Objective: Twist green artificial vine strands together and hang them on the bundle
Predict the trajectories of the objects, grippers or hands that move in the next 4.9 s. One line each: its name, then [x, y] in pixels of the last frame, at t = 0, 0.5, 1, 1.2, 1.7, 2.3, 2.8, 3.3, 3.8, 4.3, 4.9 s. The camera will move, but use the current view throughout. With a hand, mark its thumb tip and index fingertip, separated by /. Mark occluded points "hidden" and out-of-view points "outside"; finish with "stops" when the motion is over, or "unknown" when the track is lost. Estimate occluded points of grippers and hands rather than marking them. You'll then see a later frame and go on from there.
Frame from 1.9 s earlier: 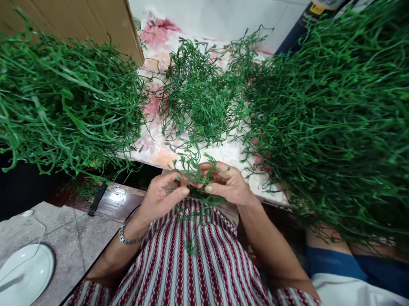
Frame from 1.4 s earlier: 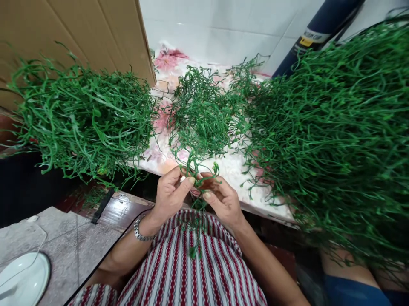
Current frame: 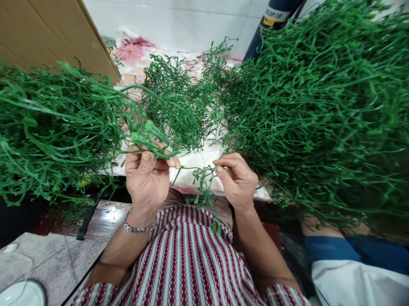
green artificial vine sprig: [163, 151] [164, 171] [185, 170] [185, 172] [190, 178] [191, 180] [192, 176] [195, 177] [192, 179] [190, 179] [188, 184]
left hand: [156, 151]/[151, 150] [151, 168]/[146, 166] [178, 176]/[177, 180] [179, 177]/[180, 181] [183, 185]/[183, 191] [185, 185]/[186, 191] [180, 177]/[179, 168] [187, 183]/[196, 179] [185, 179]/[195, 177] [185, 177]/[190, 177] [187, 178]/[191, 181]
right hand: [217, 166]/[213, 163] [203, 179]/[198, 174] [228, 173]/[223, 164] [201, 198]/[195, 179] [217, 171]/[209, 159] [201, 186]/[197, 177] [206, 180]/[204, 180] [199, 180]/[196, 181] [198, 182]/[194, 175] [195, 180]/[197, 175] [197, 183]/[193, 171]

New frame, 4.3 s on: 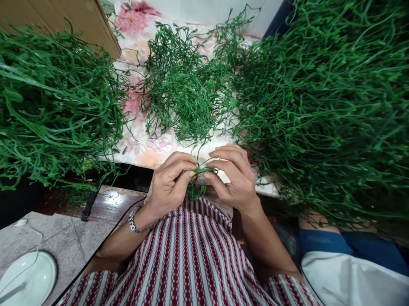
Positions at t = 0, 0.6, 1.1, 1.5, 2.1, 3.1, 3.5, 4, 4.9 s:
green artificial vine sprig: [199, 173] [197, 177] [201, 178] [198, 206] [192, 186] [197, 185] [200, 182] [198, 206] [198, 199]
left hand: [194, 170]/[200, 171] [195, 171]/[200, 174] [196, 175]/[199, 180] [191, 195]/[191, 209] [197, 179]/[199, 183] [196, 179]/[193, 185] [199, 180]/[201, 185] [194, 207]/[184, 215] [195, 191]/[190, 196]
right hand: [204, 173]/[206, 168] [208, 178]/[204, 164] [196, 181]/[193, 170] [203, 202]/[210, 207] [219, 184]/[211, 174] [196, 185]/[195, 181] [197, 183]/[194, 178] [204, 206]/[204, 214] [383, 176]/[354, 162]

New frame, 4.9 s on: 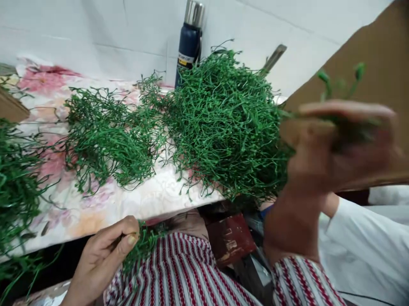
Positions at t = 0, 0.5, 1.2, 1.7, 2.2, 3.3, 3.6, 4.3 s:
green artificial vine sprig: [144, 241] [146, 220] [142, 212] [134, 221] [123, 222] [135, 217] [137, 221] [145, 233]
left hand: [138, 235]/[136, 243] [142, 200]/[143, 207] [140, 190]/[139, 197] [120, 184]/[117, 201] [111, 195]/[113, 208] [136, 216]/[134, 222] [135, 222]/[132, 233] [140, 235]/[134, 250]
right hand: [234, 171]/[228, 164] [218, 163]/[211, 158] [140, 210]/[147, 213] [142, 216]/[140, 221] unknown

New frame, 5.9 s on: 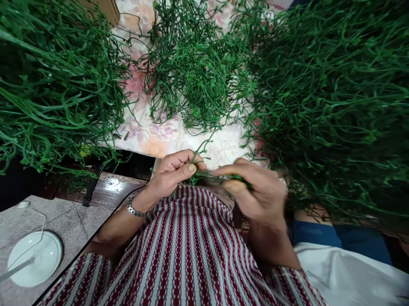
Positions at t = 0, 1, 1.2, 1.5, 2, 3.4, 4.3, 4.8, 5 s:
green artificial vine sprig: [198, 168] [200, 175] [202, 174] [202, 175] [198, 180] [200, 206] [200, 196] [190, 172] [189, 164]
small bunch of green vine tips: hidden hidden hidden hidden hidden hidden hidden [214, 175] [205, 172]
left hand: [197, 165]/[201, 166] [197, 178]/[195, 181] [200, 176]/[198, 177] [199, 178]/[196, 180] [201, 188]/[195, 194] [201, 214]/[182, 215] [204, 198]/[187, 206] [195, 170]/[191, 179] [197, 161]/[192, 171]
right hand: [225, 181]/[217, 172] [199, 180]/[199, 177] [200, 180]/[198, 177] [200, 181]/[200, 181] [202, 188]/[202, 183] [206, 220]/[208, 219] [211, 204]/[210, 206] [207, 176]/[205, 179] [190, 178]/[196, 167]

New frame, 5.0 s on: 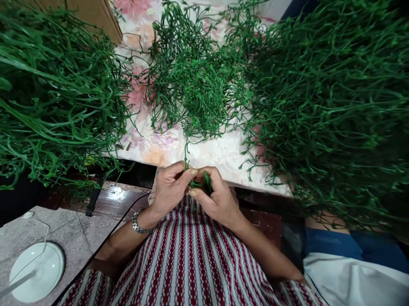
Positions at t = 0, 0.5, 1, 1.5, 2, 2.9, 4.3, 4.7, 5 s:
green artificial vine sprig: [189, 173] [188, 169] [125, 150] [190, 160] [192, 153] [212, 162] [196, 171] stops
small bunch of green vine tips: [206, 180] [202, 185] [213, 193] hidden hidden hidden hidden hidden hidden
left hand: [196, 169]/[192, 179] [196, 168]/[195, 179] [153, 156]/[156, 168] [196, 175]/[193, 188] [197, 138]/[204, 156] [183, 125]/[187, 126] [191, 159]/[198, 164] [196, 166]/[199, 172] [201, 173]/[200, 177]
right hand: [191, 187]/[196, 176] [196, 187]/[196, 194] [205, 194]/[202, 201] unknown

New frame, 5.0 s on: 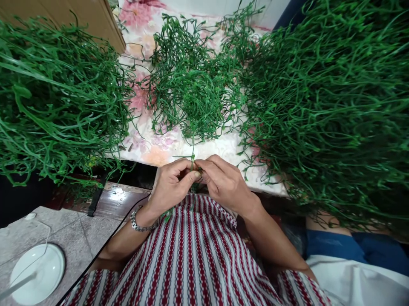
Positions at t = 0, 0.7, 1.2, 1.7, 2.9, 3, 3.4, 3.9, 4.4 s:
green artificial vine sprig: [193, 173] [199, 177] [183, 193] [197, 179] [202, 193] [203, 193] [205, 187] [206, 206] [208, 212]
left hand: [199, 172]/[198, 176] [200, 181]/[187, 191] [200, 180]/[198, 189] [203, 173]/[201, 174] [207, 192]/[200, 191] [205, 194]/[200, 193] [210, 193]/[201, 192] [212, 214]/[196, 219] [205, 224]/[194, 226]
right hand: [205, 171]/[193, 164] [211, 181]/[208, 186] [220, 187]/[213, 193] [194, 182]/[200, 177] [207, 203]/[212, 209] [210, 204]/[214, 211] [209, 196]/[211, 204] [210, 213]/[218, 219] [218, 225]/[218, 232]

